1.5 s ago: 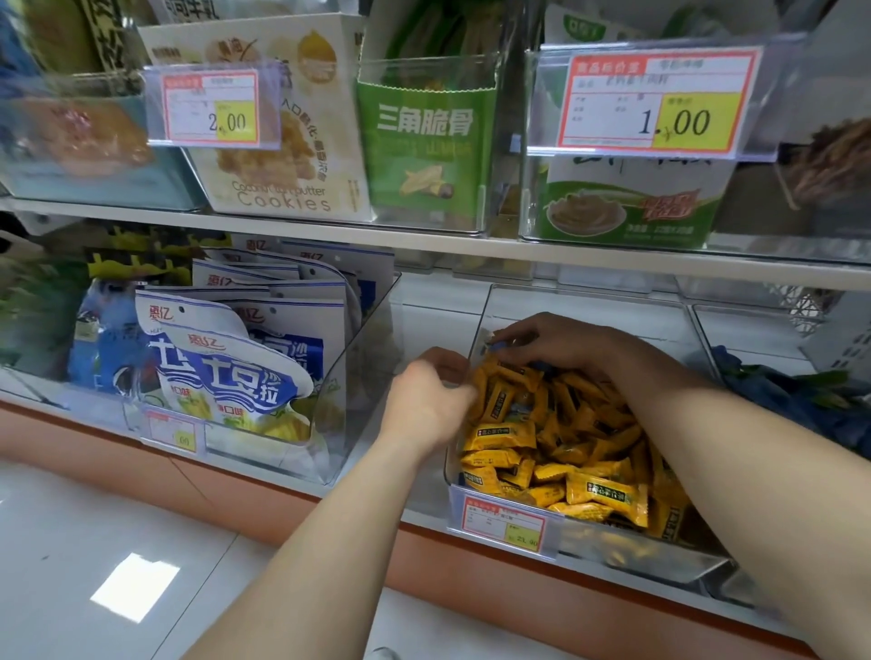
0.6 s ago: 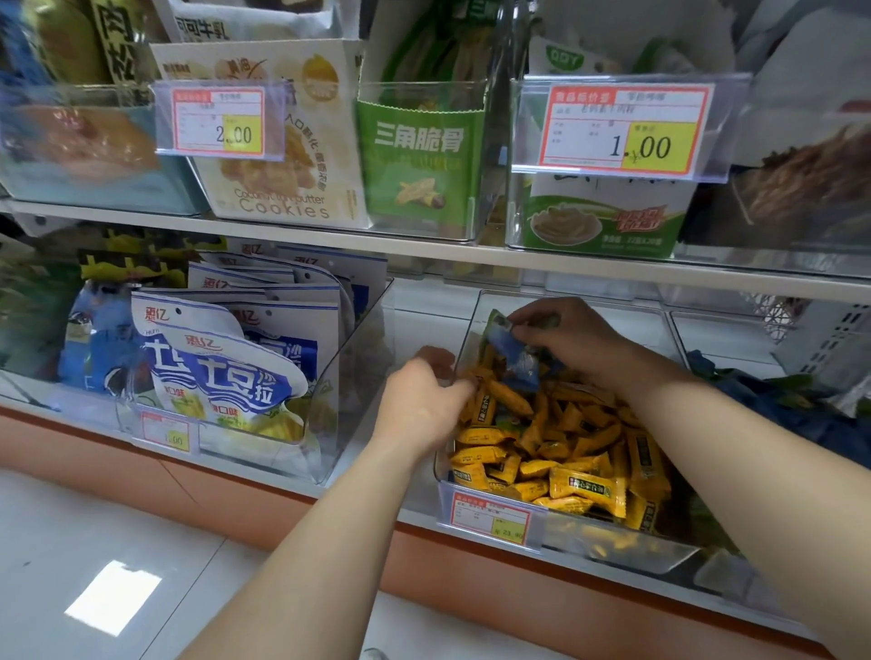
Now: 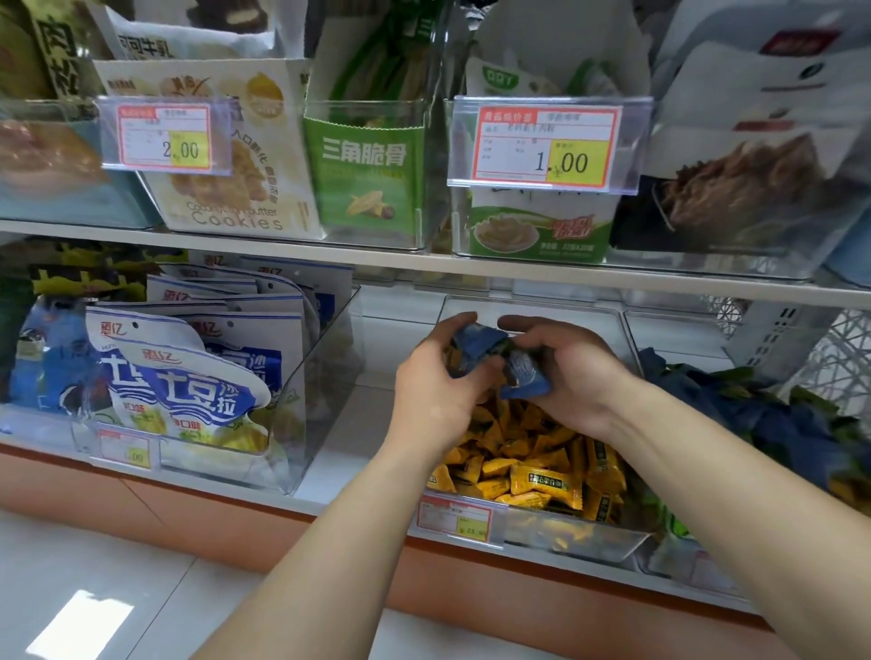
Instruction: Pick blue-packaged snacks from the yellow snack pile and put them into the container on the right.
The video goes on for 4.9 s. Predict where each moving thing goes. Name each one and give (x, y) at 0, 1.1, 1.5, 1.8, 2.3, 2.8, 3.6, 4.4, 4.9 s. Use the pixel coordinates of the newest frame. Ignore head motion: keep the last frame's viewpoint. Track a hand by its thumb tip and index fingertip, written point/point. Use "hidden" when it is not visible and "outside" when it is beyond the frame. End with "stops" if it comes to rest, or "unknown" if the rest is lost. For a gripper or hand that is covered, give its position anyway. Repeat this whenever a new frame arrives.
blue and green snack packet: (497, 361) (624, 397) (717, 371) hidden hidden hidden hidden hidden hidden
blue and green snack packet: hidden hidden hidden hidden hidden hidden (448, 363) (408, 387) (411, 393)
left hand: (496, 359)/(473, 317) (646, 414)/(628, 356) (544, 382)/(536, 345) (442, 377)/(425, 345) (425, 411)/(417, 381) (425, 408)/(417, 381) (457, 365)/(444, 334) (413, 378)/(394, 355) (412, 383)/(393, 359)
right hand: (517, 341)/(497, 325) (597, 347)/(584, 344) (689, 362)/(679, 354) (619, 358)/(614, 343) (462, 418)/(455, 390) (467, 382)/(457, 379) (472, 336)/(466, 342) (465, 377)/(462, 364) (466, 389)/(459, 377)

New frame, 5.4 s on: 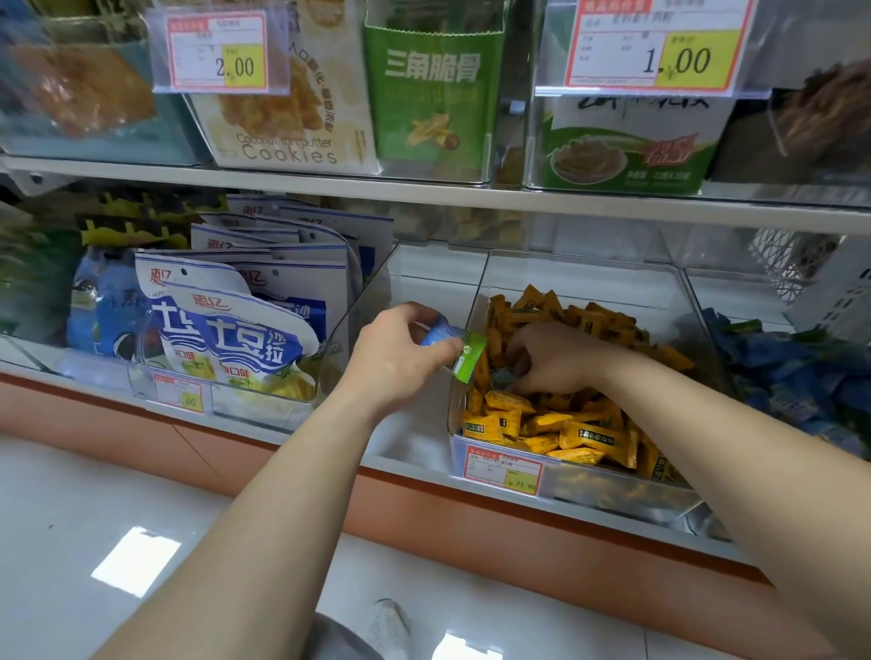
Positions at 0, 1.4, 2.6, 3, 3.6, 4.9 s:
blue and green snack packet: (455, 347) (610, 328) hidden hidden hidden hidden
blue and green snack packet: (502, 378) (641, 353) hidden hidden hidden hidden
blue and green snack packet: hidden hidden hidden (496, 382) (492, 368) (447, 328)
left hand: (459, 335)/(438, 311) (619, 336)/(589, 307) (471, 358)/(464, 332) (475, 358)/(473, 333) (472, 364)/(470, 333) (452, 330)/(449, 293)
right hand: (503, 392)/(510, 365) (626, 314)/(598, 319) (478, 407)/(462, 392) (525, 398)/(512, 380) (482, 396)/(478, 355) (466, 436)/(478, 409)

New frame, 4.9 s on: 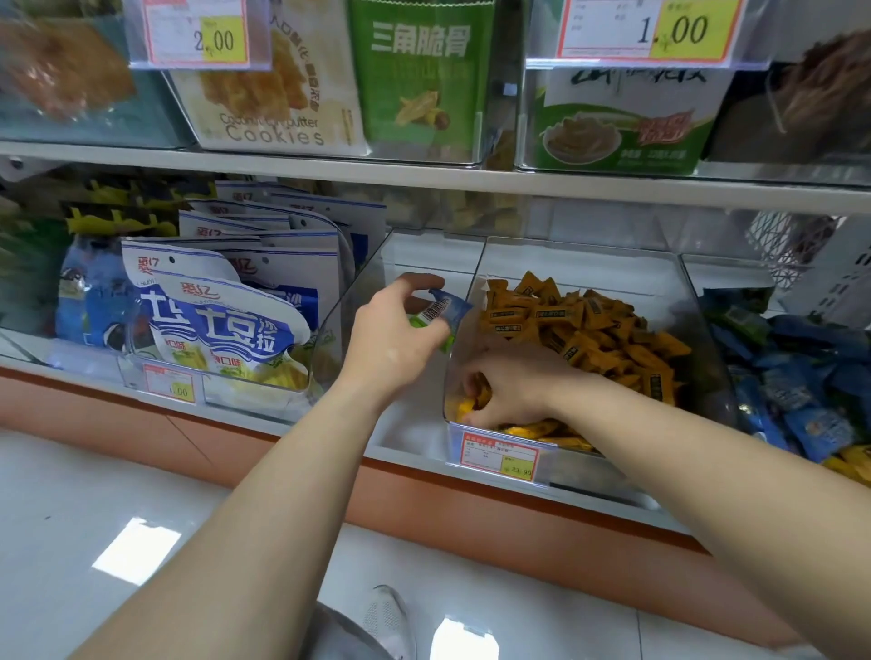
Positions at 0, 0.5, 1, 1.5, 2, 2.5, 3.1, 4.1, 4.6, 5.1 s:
blue and green snack packet: (441, 316) (442, 318) (439, 320) (437, 321) (438, 322) (436, 311) (603, 346) hidden hidden hidden
blue and green snack packet: hidden hidden hidden (471, 424) (477, 418) (500, 365) (653, 356) hidden hidden hidden
blue and green snack packet: hidden hidden hidden hidden hidden hidden hidden (710, 429) (710, 429) (724, 388)
left hand: (445, 317)/(443, 280) (447, 318)/(443, 281) (442, 323)/(440, 284) (443, 322)/(440, 283) (441, 324)/(436, 286) (438, 313)/(430, 278) (609, 352)/(586, 320) (677, 439)/(668, 367) (578, 391)/(548, 358) (664, 420)/(646, 403)
right hand: (460, 425)/(473, 398) (487, 368)/(473, 368) (507, 399)/(505, 377) (475, 426)/(474, 403) (482, 428)/(495, 414) (474, 367)/(475, 341) (640, 319)/(619, 305) (701, 334)/(698, 290) (692, 383)/(680, 318) (689, 381)/(674, 322)

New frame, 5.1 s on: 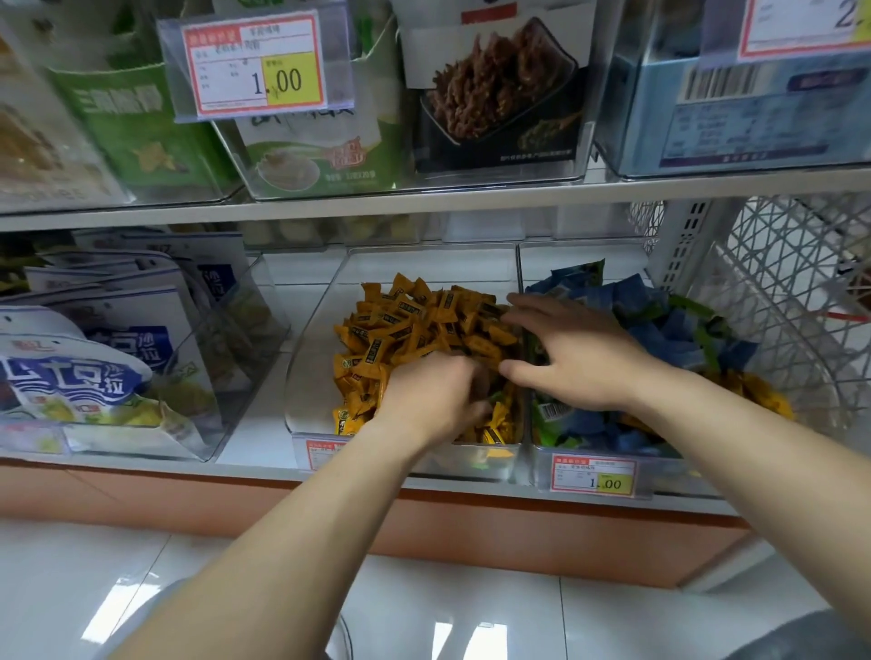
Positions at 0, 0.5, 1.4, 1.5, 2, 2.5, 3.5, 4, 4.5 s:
blue and green snack packet: (494, 366) (500, 327) (509, 337) (507, 337) (508, 302) (561, 284) hidden hidden hidden
blue and green snack packet: hidden hidden hidden (484, 438) (465, 340) (548, 311) hidden hidden hidden
blue and green snack packet: hidden hidden hidden hidden hidden hidden hidden (466, 349) (496, 294)
left hand: (496, 399)/(482, 386) (473, 350)/(464, 335) (497, 487)/(486, 432) (508, 478)/(488, 427) (457, 333)/(452, 328) (458, 332)/(467, 326) (473, 349)/(473, 346) (478, 353)/(479, 329) (482, 299)/(475, 270)
right hand: (496, 362)/(494, 309) (487, 339)/(482, 320) (492, 347)/(493, 341) (491, 347)/(492, 338) (503, 301)/(492, 307) (546, 300)/(547, 242) (500, 337)/(499, 301) (501, 341)/(498, 313) (500, 300)/(492, 273)

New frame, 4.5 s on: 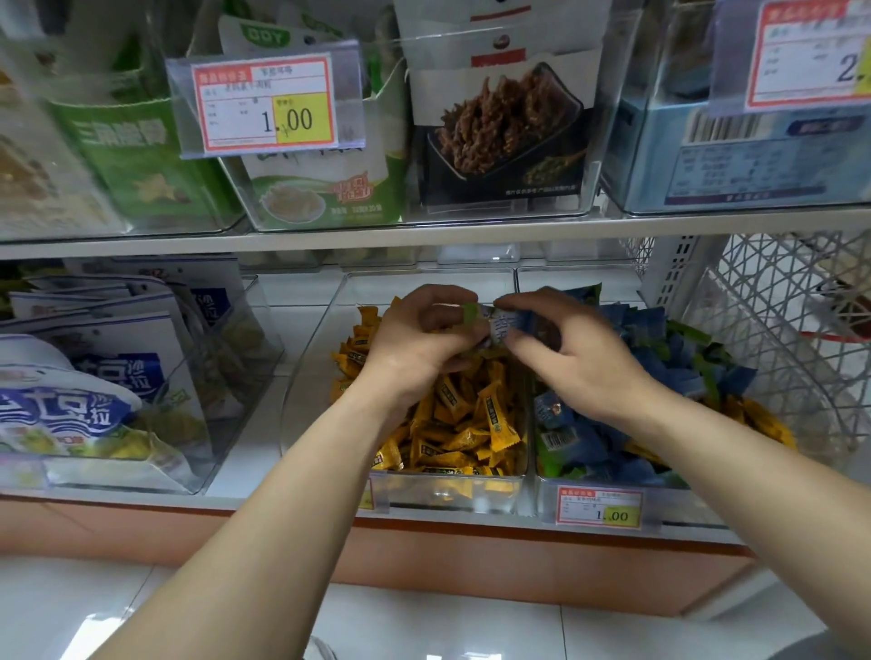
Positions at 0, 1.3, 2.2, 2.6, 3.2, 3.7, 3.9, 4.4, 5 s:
blue and green snack packet: hidden hidden hidden (438, 320) (562, 296) hidden hidden hidden hidden
left hand: (485, 327)/(477, 298) (458, 378)/(461, 367) (450, 364)/(439, 354) (429, 302)/(447, 303) (432, 355)/(406, 322) (426, 422)/(431, 389) (427, 360)/(426, 344) (447, 331)/(416, 331) (426, 306)/(439, 307)
right hand: (503, 329)/(493, 301) (517, 358)/(518, 301) (516, 356)/(518, 299) (489, 353)/(502, 291) (553, 313)/(554, 315) (498, 358)/(495, 314) (499, 356)/(493, 317) (508, 353)/(494, 313) (501, 358)/(490, 318)

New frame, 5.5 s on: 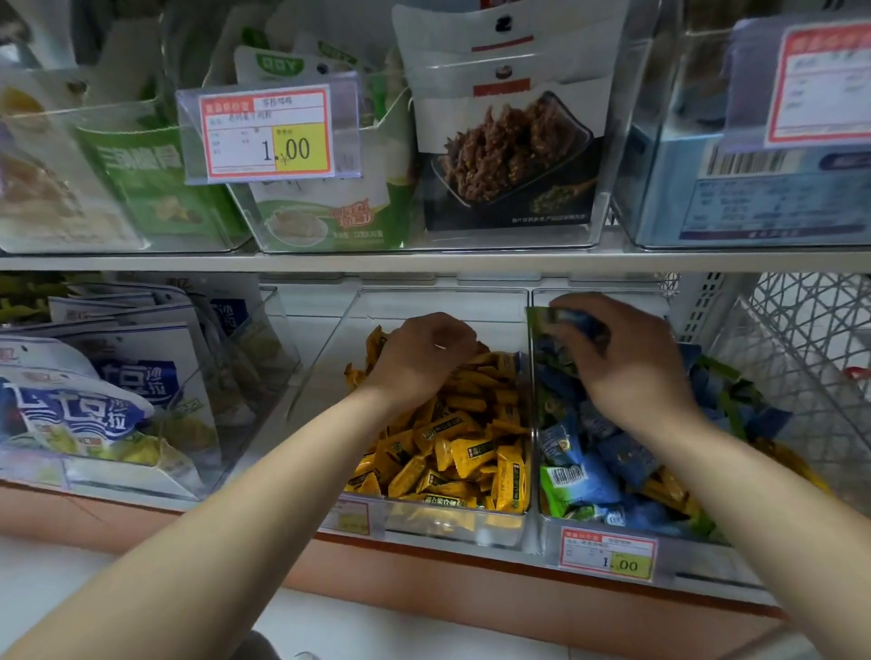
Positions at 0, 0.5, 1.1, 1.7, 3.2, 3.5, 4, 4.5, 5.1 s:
blue and green snack packet: hidden hidden (482, 366) (581, 325) hidden hidden hidden hidden hidden
blue and green snack packet: hidden hidden (506, 381) hidden (501, 342) (595, 340) hidden hidden hidden
left hand: (473, 336)/(479, 335) (516, 370)/(510, 348) (473, 357)/(471, 356) (479, 346)/(485, 337) (495, 335)/(493, 325) (506, 423)/(511, 385) (495, 465)/(503, 401) (438, 387)/(430, 355) (493, 463)/(485, 424)
right hand: (556, 322)/(549, 308) (528, 353)/(578, 309) (511, 380)/(526, 320) (581, 339)/(570, 317) (492, 354)/(487, 324) (591, 338)/(588, 325) (505, 422)/(509, 349) stops

